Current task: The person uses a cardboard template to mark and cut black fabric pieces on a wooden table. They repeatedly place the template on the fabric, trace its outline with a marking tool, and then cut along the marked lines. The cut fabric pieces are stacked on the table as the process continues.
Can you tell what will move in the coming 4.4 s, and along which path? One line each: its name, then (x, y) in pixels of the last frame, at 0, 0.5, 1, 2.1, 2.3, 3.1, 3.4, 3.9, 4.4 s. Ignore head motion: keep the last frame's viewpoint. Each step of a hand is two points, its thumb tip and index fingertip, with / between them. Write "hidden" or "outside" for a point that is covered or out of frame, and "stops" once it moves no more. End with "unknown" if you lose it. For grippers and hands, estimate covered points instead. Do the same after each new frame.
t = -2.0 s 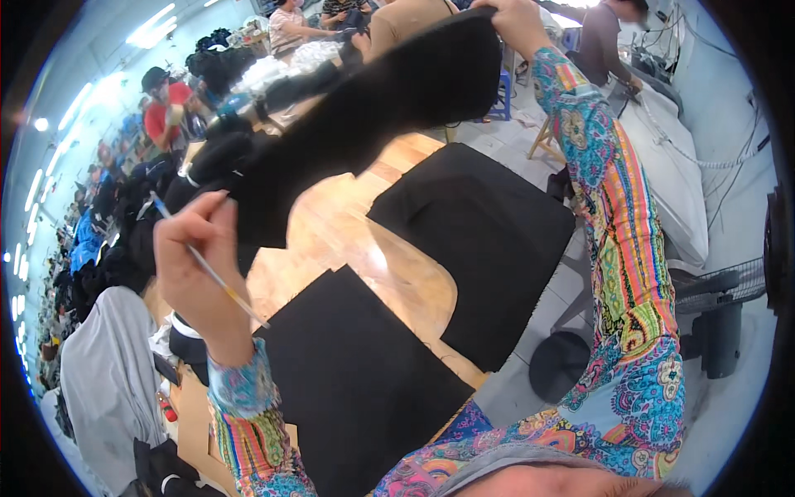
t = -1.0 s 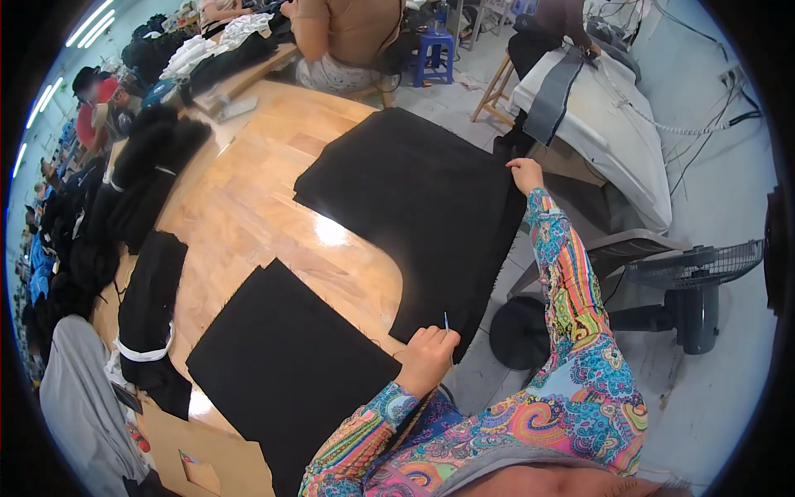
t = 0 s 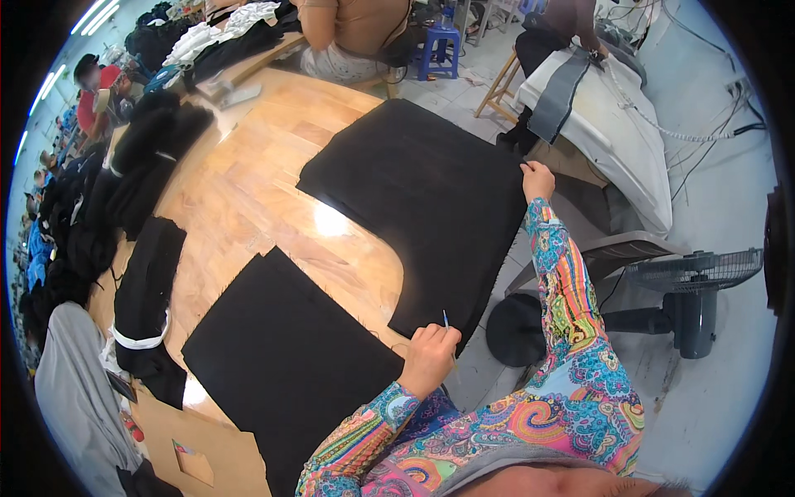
brown cardboard template with pocket cutout: (199, 455) (199, 455) (199, 455) (199, 455) (205, 463) (205, 459) (202, 462) (167, 470) (148, 419)
thin marking pen with blue end: (447, 326) (460, 325) (278, 435) (233, 476) (212, 463) (197, 473) hidden hidden hidden
left hand: (451, 342)/(455, 341) (458, 347)/(460, 342) (282, 421)/(269, 420) (229, 466)/(223, 470) (209, 455)/(204, 462) (199, 466)/(194, 476) (201, 470)/(197, 483) outside (115, 483)/(110, 480)
right hand: (523, 165)/(528, 164) (531, 168)/(537, 166) (459, 209)/(461, 186) (387, 425)/(373, 417) (366, 421)/(350, 408) (344, 417)/(327, 404) (348, 413)/(332, 404) (346, 414)/(332, 405) (336, 416)/(330, 356)

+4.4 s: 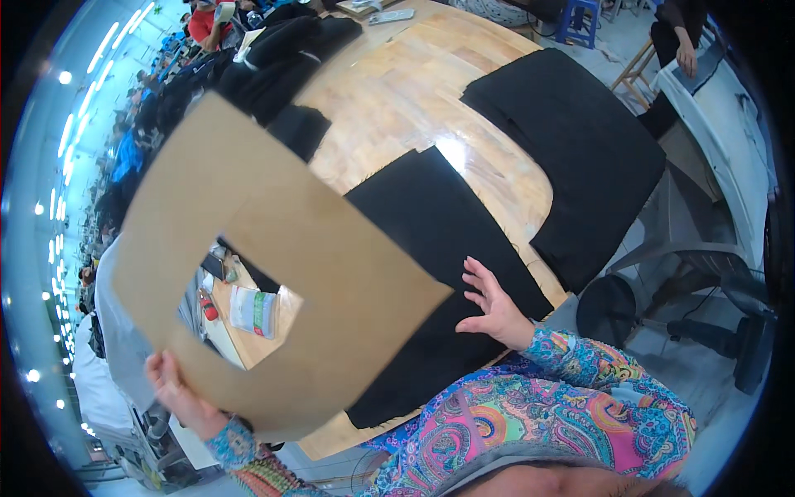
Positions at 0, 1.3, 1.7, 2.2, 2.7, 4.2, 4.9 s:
brown cardboard template with pocket cutout: (261, 280) (422, 268) (422, 268) (419, 267) (421, 270) stops
left hand: (169, 356)/(163, 353) (412, 179)/(408, 174) (412, 177)/(409, 172) (411, 177)/(408, 171) (409, 177)/(404, 171) (408, 175)/(402, 160) (409, 176)/(404, 161)
right hand: (459, 323)/(468, 263) (511, 316)/(509, 293) (510, 314)/(508, 291) (510, 313)/(508, 292) (515, 337)/(503, 317) (509, 343)/(502, 331) (506, 342)/(499, 328)

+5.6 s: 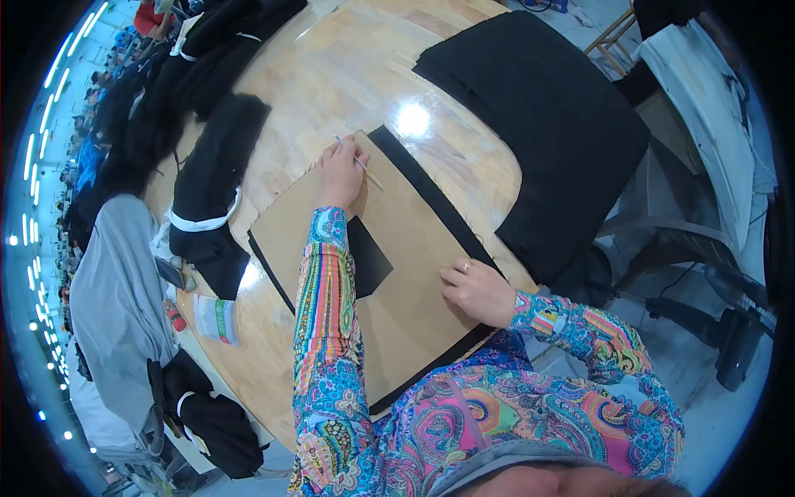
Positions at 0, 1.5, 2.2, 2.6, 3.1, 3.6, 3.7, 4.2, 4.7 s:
brown cardboard template with pocket cutout: (388, 263) (368, 270) stops
thin marking pen with blue end: (360, 164) (337, 225) (298, 256) (291, 262) (296, 262) (291, 269) (292, 264) (303, 269) (323, 305)
left hand: (364, 157)/(355, 147) (353, 217)/(353, 216) (313, 243)/(312, 241) (308, 252)/(306, 252) (308, 252)/(307, 253) (304, 257)/(304, 258) (306, 255)/(306, 256) (314, 264)/(313, 265) (338, 299)/(336, 298)
right hand: (455, 300)/(449, 290) (392, 235)/(372, 214) (401, 235)/(371, 212) stops

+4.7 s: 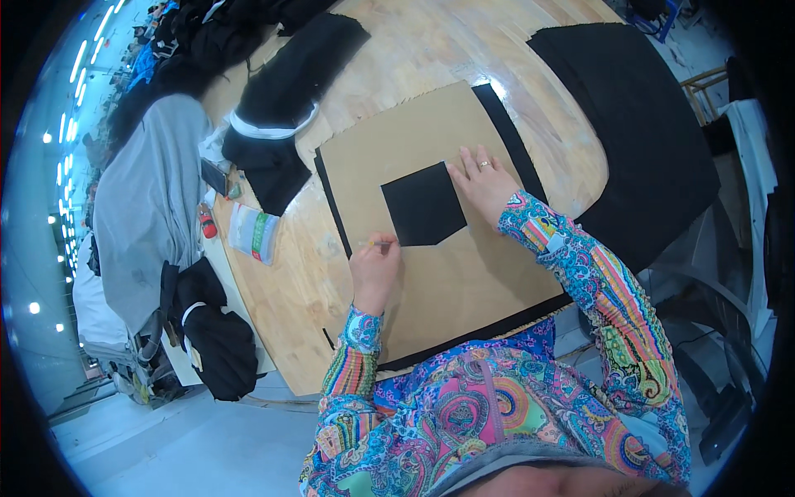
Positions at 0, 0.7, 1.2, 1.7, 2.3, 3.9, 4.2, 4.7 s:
thin marking pen with blue end: (376, 245) (411, 253) (408, 253) (382, 255) (445, 238) (415, 219) (414, 169) (418, 169)
left hand: (393, 243)/(392, 241) (426, 248)/(425, 248) (421, 250)/(422, 248) (403, 247)/(402, 245) (459, 230)/(458, 226) (433, 214)/(433, 212) (435, 164)/(432, 163) (437, 166)/(434, 164)

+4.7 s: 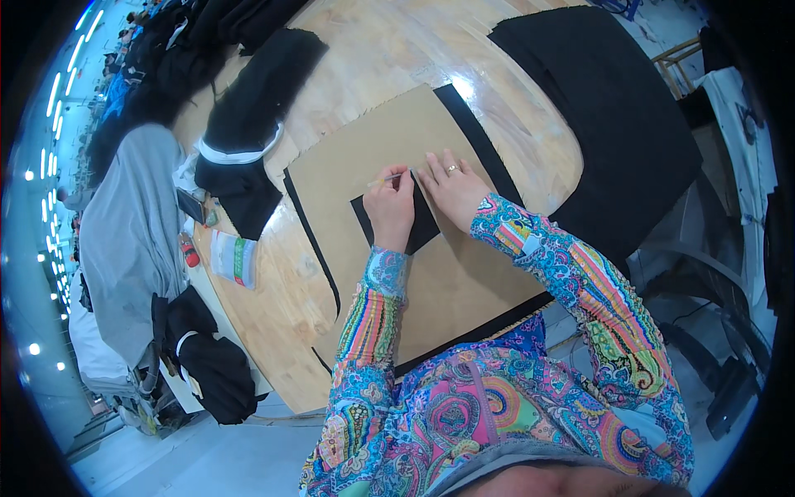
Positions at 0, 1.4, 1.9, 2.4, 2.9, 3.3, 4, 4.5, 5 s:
brown cardboard template with pocket cutout: (407, 230) (407, 230) (407, 230) (407, 232) (412, 244) (399, 257) (234, 317) (250, 333) (250, 333)
thin marking pen with blue end: (388, 179) (384, 262) (360, 279) (340, 305) (322, 306) (306, 312) (323, 316) (335, 318) (384, 328)
left hand: (406, 174)/(403, 172) (403, 253)/(402, 252) (373, 264)/(375, 258) (342, 284)/(345, 276) (332, 286)/(330, 285) (324, 285)/(313, 292) (223, 372)/(219, 378) (346, 322)/(344, 319) (400, 317)/(396, 313)
right hand: (444, 196)/(425, 167) (478, 218)/(425, 163) (474, 224)/(426, 167) (499, 226)/(503, 195) (515, 246)/(507, 224) (515, 248)/(505, 232) (514, 251)/(518, 228) (516, 254)/(523, 238) (516, 268)/(515, 257)

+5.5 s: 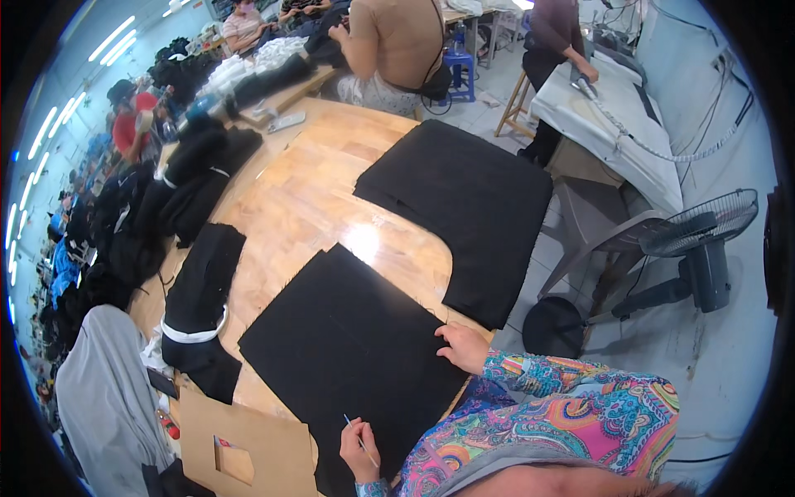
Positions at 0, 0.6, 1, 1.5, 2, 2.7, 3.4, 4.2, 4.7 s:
black fabric panel: (348, 354) (348, 354) (343, 368) (421, 361) (295, 133) (461, 208) stops
thin marking pen with blue end: (360, 440) (359, 440) (354, 435) outside (183, 272) (483, 296) (347, 435) outside hidden
left hand: (365, 428)/(363, 427) (364, 427)/(362, 426) (381, 442)/(368, 439) (276, 482)/(269, 490) (208, 244)/(193, 238) (485, 307)/(490, 303) (359, 423)/(350, 423) (258, 495)/outside (237, 492)/outside
right hand: (436, 352)/(438, 336) (434, 358)/(434, 355) (392, 355)/(380, 358) (532, 204)/(522, 191) (418, 1)/outside (530, 170)/(529, 160) (435, 252)/(426, 245) (408, 424)/(377, 401) (363, 477)/(330, 452)

